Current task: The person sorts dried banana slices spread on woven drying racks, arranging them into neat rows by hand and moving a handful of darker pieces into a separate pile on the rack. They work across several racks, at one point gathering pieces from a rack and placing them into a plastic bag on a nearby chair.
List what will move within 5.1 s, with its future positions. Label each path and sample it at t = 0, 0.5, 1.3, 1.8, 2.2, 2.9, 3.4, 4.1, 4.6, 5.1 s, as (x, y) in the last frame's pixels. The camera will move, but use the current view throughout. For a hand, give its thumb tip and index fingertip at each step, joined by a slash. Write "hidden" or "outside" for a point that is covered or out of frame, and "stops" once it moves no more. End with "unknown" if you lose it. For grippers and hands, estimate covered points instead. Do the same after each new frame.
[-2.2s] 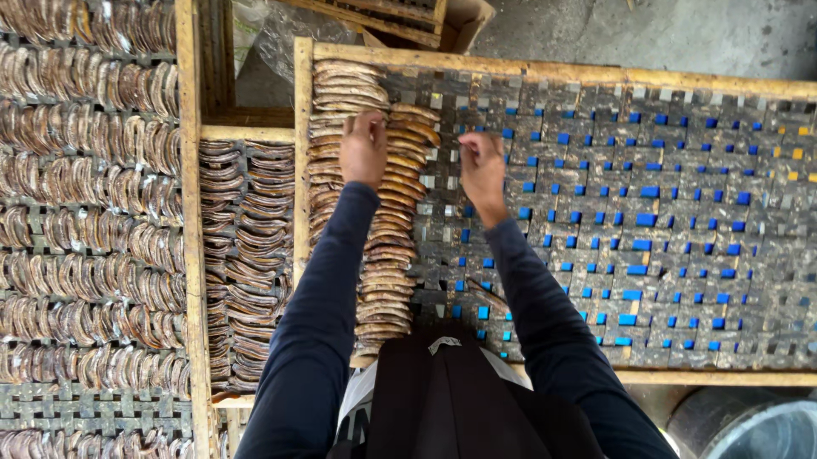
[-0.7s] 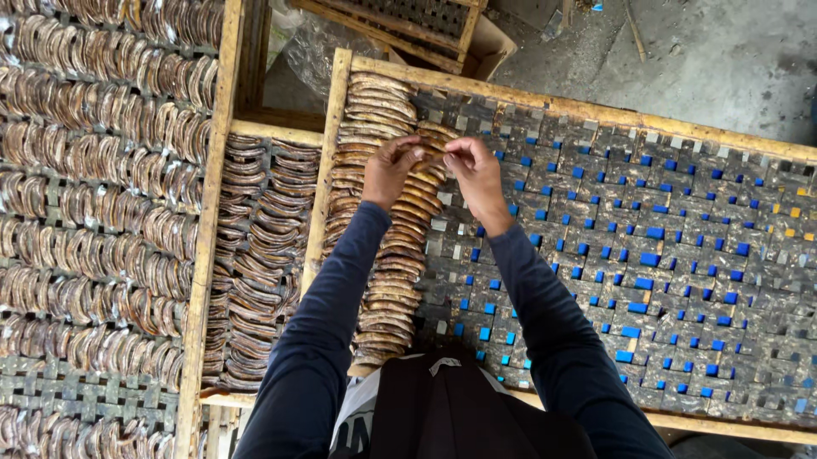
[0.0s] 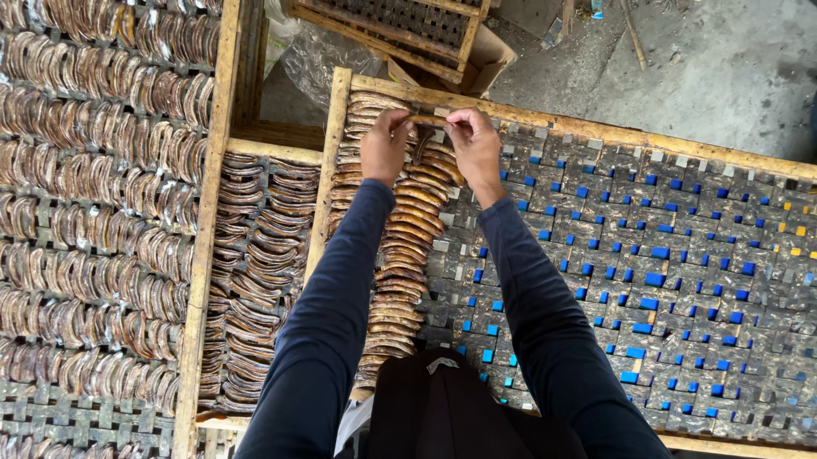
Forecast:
golden dried banana slice: (428, 121) (436, 132) (428, 135) (434, 137) (439, 137) hidden hidden hidden hidden hidden
thin dark banana slice: (420, 145) (419, 140) (373, 156) (389, 165) (398, 170) (416, 148) (438, 120) hidden hidden hidden
left hand: (409, 122)/(403, 113) (429, 146)/(409, 127) (374, 164)/(368, 166) (389, 173)/(384, 176) (398, 175)/(395, 176) (410, 156)/(403, 148) (425, 125)/(423, 117) (390, 177)/(384, 183) (350, 311)/(353, 306) (338, 332)/(337, 320)
right hand: (450, 126)/(454, 120) (455, 139)/(457, 133) (443, 132)/(446, 125) (460, 143)/(464, 140) (470, 143)/(468, 139) (432, 164)/(425, 151) (453, 125)/(455, 117) (483, 182)/(479, 177) (375, 344)/(371, 328) (367, 334)/(358, 324)

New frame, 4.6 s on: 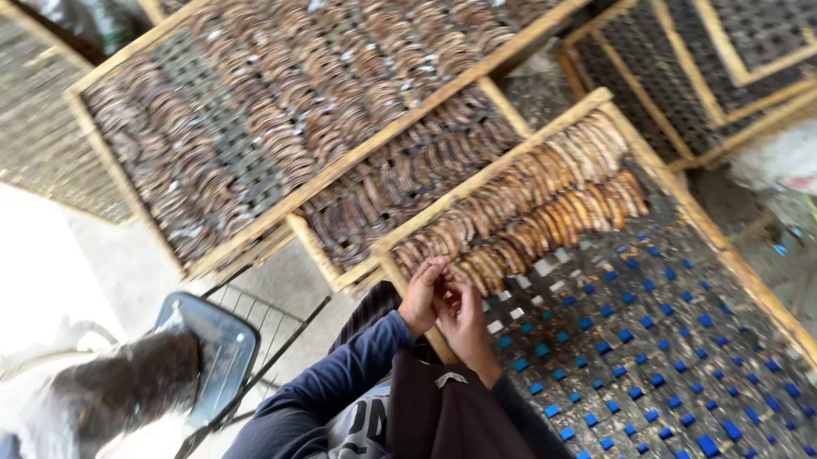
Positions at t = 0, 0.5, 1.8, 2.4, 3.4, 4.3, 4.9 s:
large bunch of dark dried banana slices: hidden hidden (129, 149) (129, 149) (129, 149) (148, 166) (147, 155)
left hand: (440, 266)/(443, 265) (417, 271)/(422, 265) (257, 270)/(234, 255) (272, 287)/(248, 272) (260, 280)/(239, 267) (187, 188)/(178, 189) (197, 166)/(199, 168)
right hand: (440, 301)/(448, 287) (424, 296)/(426, 284) (230, 167)/(223, 153) (159, 133)/(149, 100) (172, 129)/(172, 125) (189, 171)/(171, 155) (208, 153)/(202, 140)

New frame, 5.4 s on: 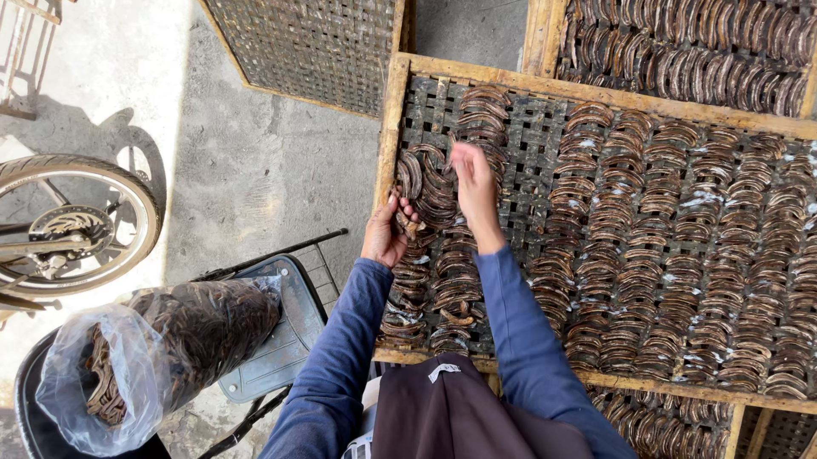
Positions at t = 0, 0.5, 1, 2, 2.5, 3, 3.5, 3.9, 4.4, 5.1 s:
large bunch of dark dried banana slices: (408, 219) (372, 256) (368, 268) (369, 287) (360, 295) (358, 297) (365, 292) (359, 298) (354, 302) (344, 318)
left hand: (392, 197)/(400, 190) (364, 235)/(371, 231) (367, 239)/(372, 233) (380, 270)/(378, 267) (372, 280)/(370, 276) (367, 276)/(366, 272) (380, 269)/(378, 265) (375, 269)/(373, 267) (373, 271)/(370, 269) (360, 276)/(356, 276)
right hand: (456, 159)/(453, 145) (403, 172)/(424, 136) (421, 159)/(425, 147) (444, 143)/(463, 130) (451, 135)/(458, 123) (421, 200)/(437, 175) (429, 201)/(436, 189) (415, 203)/(417, 191) (420, 224)/(417, 206) (417, 255)/(415, 226)

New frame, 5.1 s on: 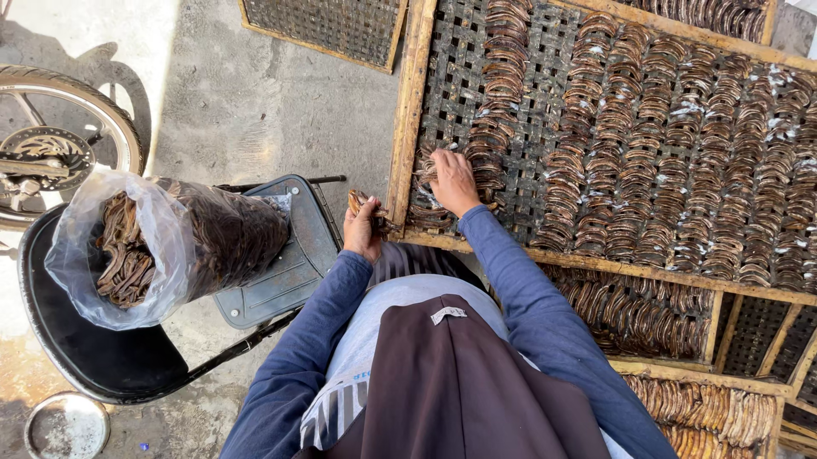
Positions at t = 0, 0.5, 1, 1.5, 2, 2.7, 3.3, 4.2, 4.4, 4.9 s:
large bunch of dark dried banana slices: (369, 213) (366, 222) (372, 222) (382, 224) (386, 218) (415, 190) (401, 213) (402, 236) (408, 238) (411, 228)
stack of brown dried banana slices: (504, 64) (504, 64) (504, 64) (504, 64) (504, 64) (504, 64) (504, 64) (497, 55) (497, 63) (493, 98)
left hand: (373, 196)/(368, 197) (369, 205)/(364, 207) (375, 205)/(370, 206) (387, 209)/(383, 208) (387, 200)/(384, 200) (401, 182)/(425, 178) (398, 197)/(413, 193) (397, 241)/(407, 234) (399, 237)/(410, 233) (407, 220)/(417, 219)
right hand: (428, 177)/(428, 147) (414, 199)/(427, 171) (427, 220)/(422, 200) (449, 194)/(461, 182) (432, 219)/(427, 198) (412, 192)/(435, 165) (474, 149)/(475, 137) (474, 51)/(490, 32) (474, 56)/(490, 40) (474, 101)/(490, 77)

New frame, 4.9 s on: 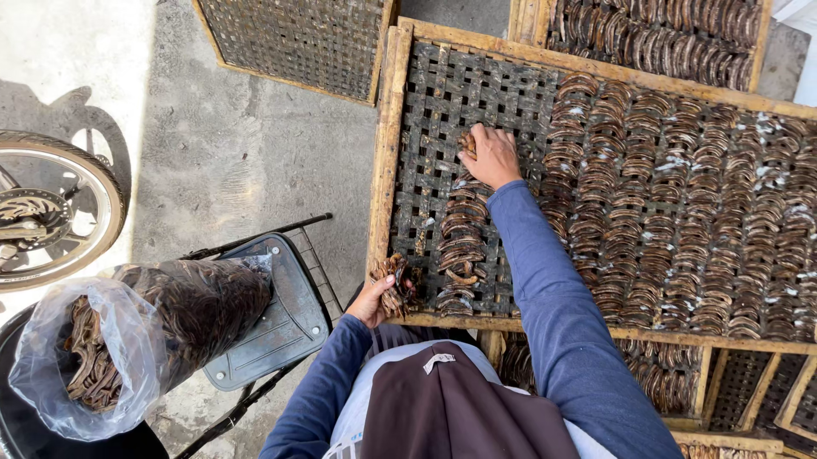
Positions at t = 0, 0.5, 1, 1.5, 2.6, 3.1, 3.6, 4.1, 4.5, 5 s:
large bunch of dark dried banana slices: (397, 282) (400, 272) (401, 268) (403, 265) (410, 266) (416, 276) (418, 258) (401, 256) (394, 269) (402, 298)
stack of brown dried banana slices: (476, 144) (470, 189) (460, 231) (458, 254) (457, 286) (489, 255) hidden hidden hidden hidden
left hand: (392, 276)/(403, 270) (395, 261)/(404, 254) (400, 251)/(408, 245) (402, 247)/(404, 234) (405, 241)/(412, 238) (414, 253)/(431, 249) (394, 233)/(424, 229) (375, 230)/(402, 223) (367, 243)/(400, 234) (383, 270)/(407, 266)
right hand: (456, 152)/(472, 128) (452, 196)/(470, 166) (449, 242)/(463, 209) (446, 272)/(463, 225) (460, 296)/(459, 269) (470, 255)/(479, 233) (450, 251)/(447, 226) (455, 293)/(459, 273) (457, 285)/(460, 277) (466, 292)/(468, 282)

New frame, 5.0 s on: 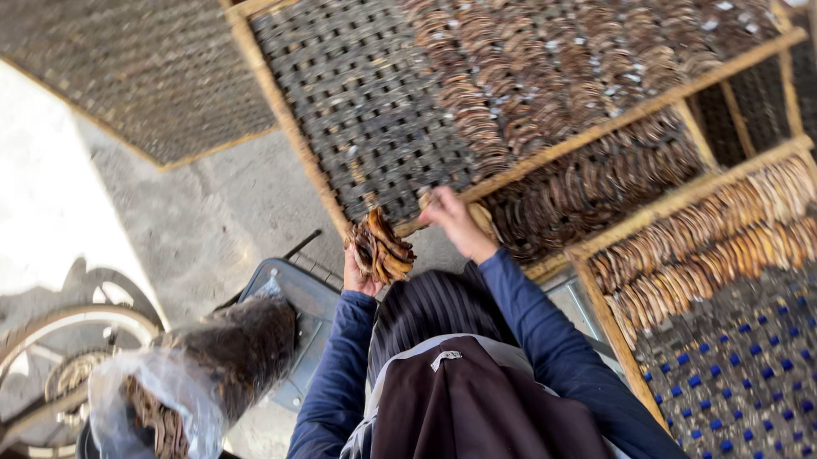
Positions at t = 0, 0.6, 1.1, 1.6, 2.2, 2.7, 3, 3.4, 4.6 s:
large bunch of dark dried banana slices: (380, 247) (576, 328) (688, 406) (745, 455) outside outside outside stops
small handful of dried banana slices: hidden hidden hidden hidden hidden hidden (749, 425) (712, 378) (668, 260)
left hand: (349, 235)/(371, 222) (561, 299)/(573, 305) (690, 369)/(696, 385) (767, 427)/(731, 403) (712, 390)/(704, 382) (720, 412)/(702, 418) (729, 408)/(725, 413) (708, 361)/(715, 363) (672, 266)/(675, 253)
right hand: (428, 207)/(425, 199) (602, 331)/(604, 320) (710, 402)/(712, 387) (779, 457)/(792, 448) (728, 458)/(748, 451) outside (741, 454)/(758, 448) (744, 391)/(760, 379) (753, 331)/(756, 324)

